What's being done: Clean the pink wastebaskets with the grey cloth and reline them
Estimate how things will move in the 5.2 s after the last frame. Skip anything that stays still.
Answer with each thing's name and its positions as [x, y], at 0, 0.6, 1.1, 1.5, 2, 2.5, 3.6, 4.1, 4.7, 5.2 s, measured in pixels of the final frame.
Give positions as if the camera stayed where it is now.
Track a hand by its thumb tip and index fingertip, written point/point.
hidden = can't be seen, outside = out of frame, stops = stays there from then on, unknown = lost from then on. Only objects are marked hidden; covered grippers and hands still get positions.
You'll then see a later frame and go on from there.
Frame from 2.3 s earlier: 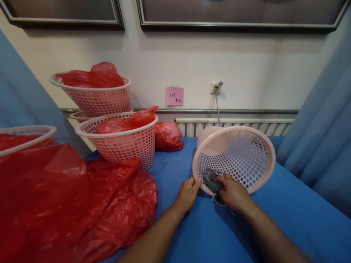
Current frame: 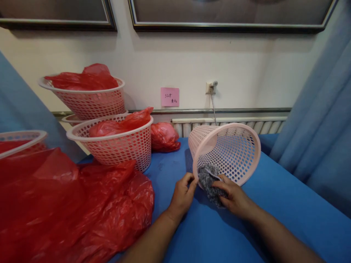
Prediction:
pink perforated wastebasket: [224, 153] [222, 157] [224, 157] [220, 154] [221, 155] [223, 155] [227, 155] [225, 156] [222, 157] [218, 159]
grey cloth: [210, 183] [209, 185] [228, 173] [215, 193] [218, 189] [231, 176] [222, 183] [230, 175] [218, 192] [228, 175]
left hand: [198, 179]/[199, 183] [196, 177]/[197, 180] [204, 185]/[204, 182] [199, 179]/[198, 181] [197, 177]/[195, 184] [207, 189]/[208, 188] [211, 196]/[217, 193] [201, 180]/[199, 187] [193, 176]/[192, 183] [192, 176]/[192, 181]
right hand: [222, 198]/[207, 188] [215, 199]/[204, 186] [241, 184]/[231, 172] [228, 202]/[215, 193] [225, 197]/[215, 185] [242, 183]/[234, 173] [232, 192]/[222, 180] [242, 186]/[230, 175] [230, 201]/[217, 189] [238, 184]/[231, 172]

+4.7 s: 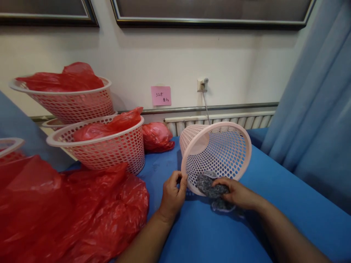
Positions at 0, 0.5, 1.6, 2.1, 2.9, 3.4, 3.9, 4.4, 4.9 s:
pink perforated wastebasket: [214, 155] [210, 157] [209, 158] [206, 159] [206, 159] [205, 160] [204, 157] stops
grey cloth: [212, 189] [222, 171] [232, 158] [238, 143] [179, 182] [232, 128] [244, 173] [230, 130] [240, 150]
left hand: [186, 176]/[186, 183] [186, 176]/[185, 180] [185, 177]/[183, 189] [189, 180]/[187, 190] unknown
right hand: [225, 197]/[211, 186] [232, 179]/[225, 168] [243, 167]/[238, 154] [240, 144]/[241, 135] [201, 202]/[182, 194] [238, 135]/[234, 122] [243, 168]/[240, 164] [235, 137]/[233, 123] [240, 150]/[241, 142]

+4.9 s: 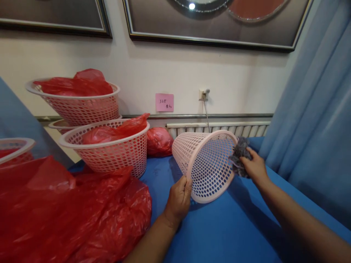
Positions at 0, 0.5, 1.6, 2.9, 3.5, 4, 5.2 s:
pink perforated wastebasket: [205, 162] [206, 160] [202, 161] [196, 162] [202, 161] [206, 157] [201, 162]
grey cloth: [240, 156] [191, 199] [221, 202] [212, 157] [208, 194] [188, 160] [225, 178]
left hand: [191, 180]/[193, 190] [175, 175]/[187, 185] [191, 181]/[190, 188] [190, 179]/[188, 188] [191, 182]/[188, 192] [193, 183]/[192, 187] [193, 183]/[190, 192]
right hand: [240, 157]/[240, 149] [198, 220]/[198, 221] [216, 210]/[210, 194] [212, 155]/[211, 145] [216, 197]/[210, 189] [203, 165]/[190, 162] unknown

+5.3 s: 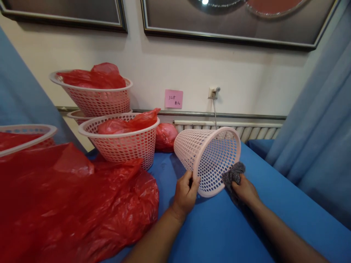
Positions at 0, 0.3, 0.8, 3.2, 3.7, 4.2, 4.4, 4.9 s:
pink perforated wastebasket: [208, 157] [205, 153] [206, 152] [208, 158] [209, 155] [217, 158] [219, 164] [229, 158]
grey cloth: [233, 178] [210, 211] [201, 191] [237, 182] [234, 201] [224, 223] [248, 172] [199, 174]
left hand: [199, 177]/[195, 185] [200, 176]/[199, 186] [190, 172]/[197, 183] [195, 172]/[193, 182] [184, 166]/[184, 176] [187, 166]/[184, 179] [199, 173]/[194, 185] [181, 170]/[197, 181]
right hand: [233, 178]/[233, 173] [216, 209]/[208, 196] [213, 204]/[198, 194] [235, 174]/[234, 171] [230, 190]/[228, 188] [239, 228]/[221, 209] [251, 181]/[248, 157] [210, 194]/[196, 176]

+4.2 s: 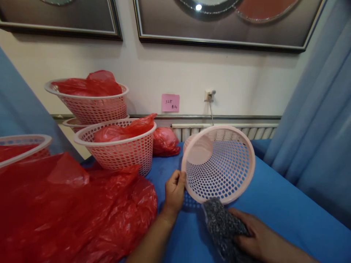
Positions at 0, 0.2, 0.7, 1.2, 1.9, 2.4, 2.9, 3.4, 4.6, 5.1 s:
pink perforated wastebasket: [216, 162] [218, 168] [227, 162] [222, 167] [214, 160] [211, 158] [222, 160] stops
grey cloth: [224, 229] [247, 176] [198, 180] [230, 201] [255, 203] [238, 197] [240, 202] [254, 207] stops
red plastic bag: [47, 202] [47, 202] [47, 202] [47, 202] [47, 202] [47, 202] [47, 202] [47, 202] [168, 191] [182, 213]
left hand: [186, 172]/[183, 184] [197, 178]/[193, 190] [180, 176]/[196, 186] [198, 180]/[191, 185] [176, 167]/[176, 174] [177, 138]/[174, 149] [188, 186]/[182, 194] unknown
right hand: [240, 234]/[221, 214] [249, 185]/[246, 161] [209, 200]/[195, 181] [244, 213]/[230, 203] [252, 187]/[252, 181] [245, 191]/[240, 187] [248, 201]/[243, 192] [200, 234]/[187, 232] unknown

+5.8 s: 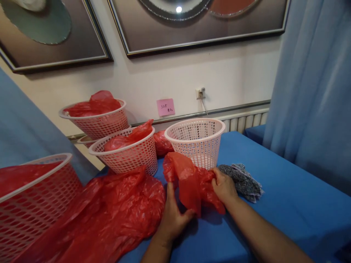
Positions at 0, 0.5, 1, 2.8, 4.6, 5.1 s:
red plastic bag: [192, 184] [175, 189] [183, 189] [141, 101] [188, 119] [187, 127]
left hand: [194, 208]/[176, 178] [179, 191]/[178, 191] [154, 189]/[147, 187] [69, 79]/[77, 93] [158, 129]/[159, 128] [157, 113]/[158, 127]
right hand: [213, 181]/[207, 174] [195, 213]/[193, 173] [224, 187]/[220, 171] [213, 101]/[212, 94] [218, 118]/[222, 120] [214, 114]/[214, 113]

